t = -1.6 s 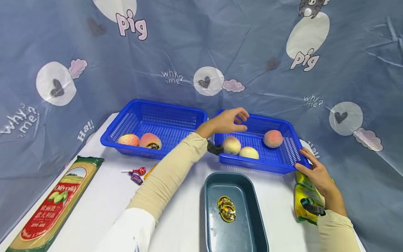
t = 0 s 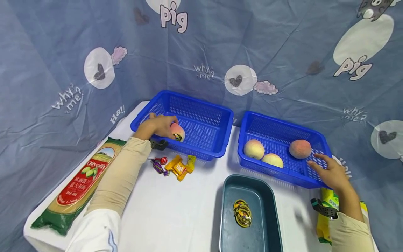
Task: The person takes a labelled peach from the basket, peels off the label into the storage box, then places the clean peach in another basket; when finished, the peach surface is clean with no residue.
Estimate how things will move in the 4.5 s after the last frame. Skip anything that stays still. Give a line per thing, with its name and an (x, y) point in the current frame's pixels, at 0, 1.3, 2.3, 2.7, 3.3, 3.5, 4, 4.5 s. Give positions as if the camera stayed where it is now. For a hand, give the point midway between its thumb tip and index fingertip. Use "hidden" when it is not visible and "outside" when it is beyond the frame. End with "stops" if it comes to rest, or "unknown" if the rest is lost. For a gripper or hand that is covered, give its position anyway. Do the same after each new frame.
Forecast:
pink and yellow peach: (176, 132) (208, 196) (210, 195) (211, 195) (221, 187) (247, 162) (277, 123) (270, 131)
black and gold sticker label: (178, 137) (205, 195) (209, 196) (247, 196) (256, 217) stops
left hand: (173, 132) (204, 192) (204, 195) (204, 194) (209, 182) (230, 159) (264, 120) (257, 129)
right hand: (308, 157) (203, 191) (209, 190) (243, 192) (281, 172) (317, 155) (320, 168) (321, 168)

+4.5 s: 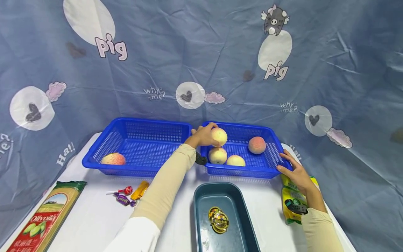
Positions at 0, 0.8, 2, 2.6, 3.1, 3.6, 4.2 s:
pink and yellow peach: (218, 137) (251, 146) stops
pink and yellow peach: (113, 160) hidden (110, 160) (119, 161) (149, 162) (176, 212) (177, 214)
black and gold sticker label: hidden hidden hidden (121, 155) (151, 154) (174, 205) (175, 208)
left hand: (215, 136) (159, 140) (87, 164) (86, 165) (86, 166) (86, 165) (122, 174)
right hand: (275, 160) (275, 160) (106, 156) (113, 160) (146, 161) (171, 211) (169, 209)

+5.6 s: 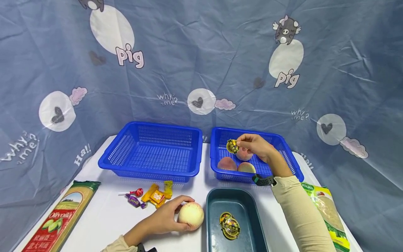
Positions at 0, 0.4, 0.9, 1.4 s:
pink and yellow peach: (191, 216) (191, 215) (191, 202) (219, 147)
black and gold sticker label: (232, 146) (237, 161) (232, 203) (231, 225)
left hand: (189, 215) (189, 215) (190, 200) (215, 146)
right hand: (232, 146) (236, 159) (230, 197) (251, 173)

